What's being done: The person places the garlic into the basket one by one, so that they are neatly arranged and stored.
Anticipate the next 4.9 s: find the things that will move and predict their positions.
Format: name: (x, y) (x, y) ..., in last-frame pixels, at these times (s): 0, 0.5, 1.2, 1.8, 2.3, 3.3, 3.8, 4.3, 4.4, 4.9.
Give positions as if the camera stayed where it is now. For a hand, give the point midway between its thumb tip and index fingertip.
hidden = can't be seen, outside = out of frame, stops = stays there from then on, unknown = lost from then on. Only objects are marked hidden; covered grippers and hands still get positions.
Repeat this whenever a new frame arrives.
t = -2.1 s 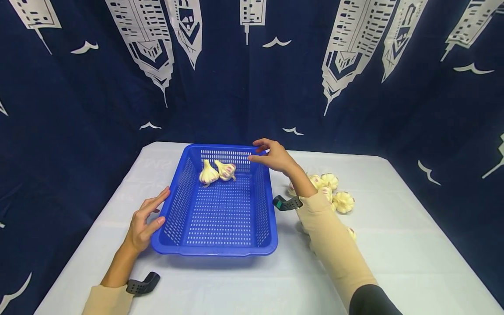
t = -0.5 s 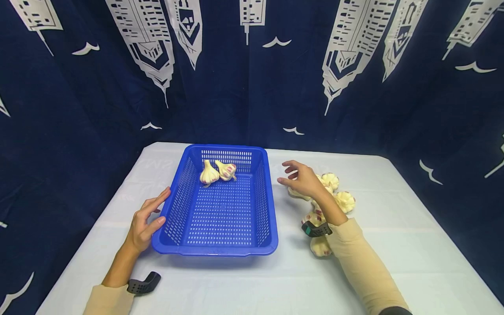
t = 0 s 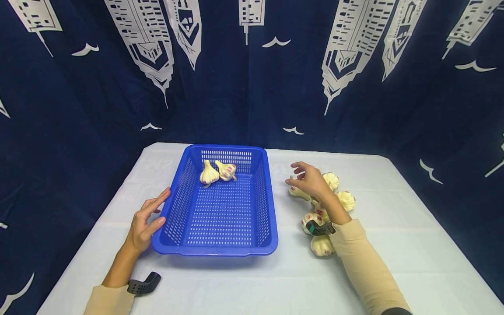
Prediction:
white garlic bulb with purple streaks: (298, 191) (298, 191) (298, 186) (297, 186) (295, 186) (294, 180) (292, 175) (288, 172) (287, 171) (283, 165)
right hand: (295, 174) (299, 177) (301, 181) (299, 182) (299, 184) (299, 181) (297, 176) (291, 171) (289, 169) (287, 164)

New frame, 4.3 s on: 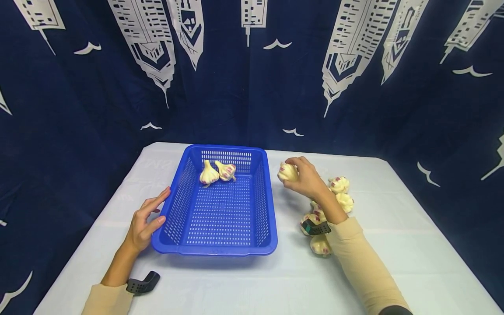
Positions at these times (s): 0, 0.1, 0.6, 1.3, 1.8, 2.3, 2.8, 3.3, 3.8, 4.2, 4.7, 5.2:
white garlic bulb with purple streaks: (288, 172) (287, 172) (283, 166) (277, 164) (269, 164) (260, 165) (250, 161) (240, 160) (241, 169) stops
right hand: (291, 172) (289, 170) (287, 165) (280, 164) (273, 164) (266, 162) (255, 159) (245, 158) (248, 168) (249, 171) (249, 170) (250, 162)

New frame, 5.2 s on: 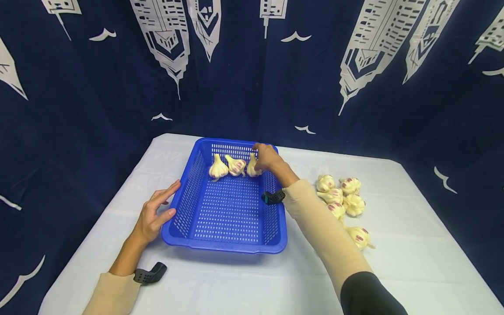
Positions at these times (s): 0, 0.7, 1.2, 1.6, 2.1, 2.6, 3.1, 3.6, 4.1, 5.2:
right hand: (261, 159) (262, 156) (264, 152) (267, 152) (288, 152) (302, 163) (319, 180) (335, 201) (340, 216) (335, 239)

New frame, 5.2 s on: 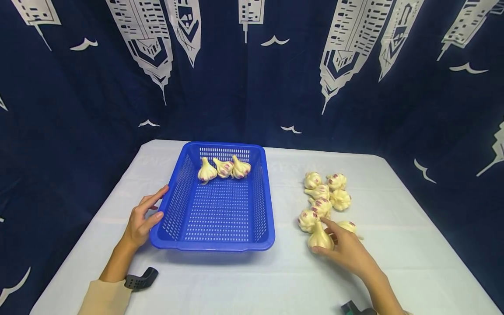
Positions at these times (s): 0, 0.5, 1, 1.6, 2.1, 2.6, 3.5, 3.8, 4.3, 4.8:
white garlic bulb with purple streaks: (320, 240) (321, 242) (318, 237) (309, 222) (300, 215) (285, 205) (257, 179) (251, 175) (242, 169) (231, 166)
right hand: (321, 233) (322, 240) (321, 236) (312, 222) (306, 214) (291, 205) (263, 180) (257, 176) (248, 170) (236, 168)

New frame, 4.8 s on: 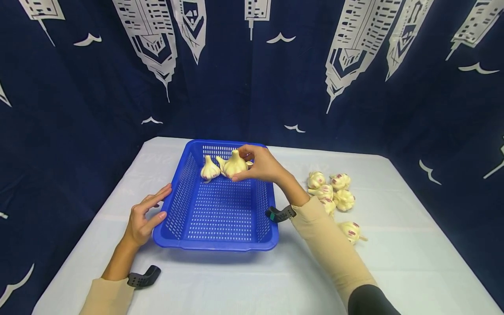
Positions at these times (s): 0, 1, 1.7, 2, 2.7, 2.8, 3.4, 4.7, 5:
white garlic bulb with purple streaks: (235, 165) (216, 166) (202, 177) (199, 185) stops
right hand: (239, 167) (218, 170) (205, 178) (204, 185) (205, 186) (205, 186) (205, 186) (228, 172) (238, 171)

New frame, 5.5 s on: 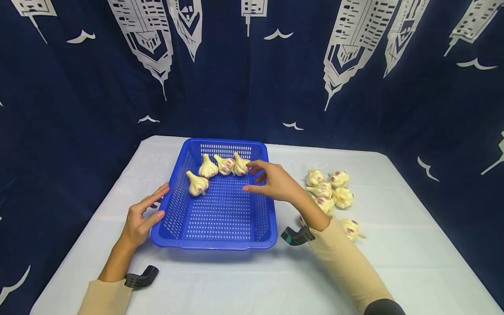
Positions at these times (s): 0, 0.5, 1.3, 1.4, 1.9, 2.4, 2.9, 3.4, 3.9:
right hand: (250, 178) (267, 183) (299, 196) (302, 197) (316, 200) (318, 204) (312, 211) (309, 219) (309, 216)

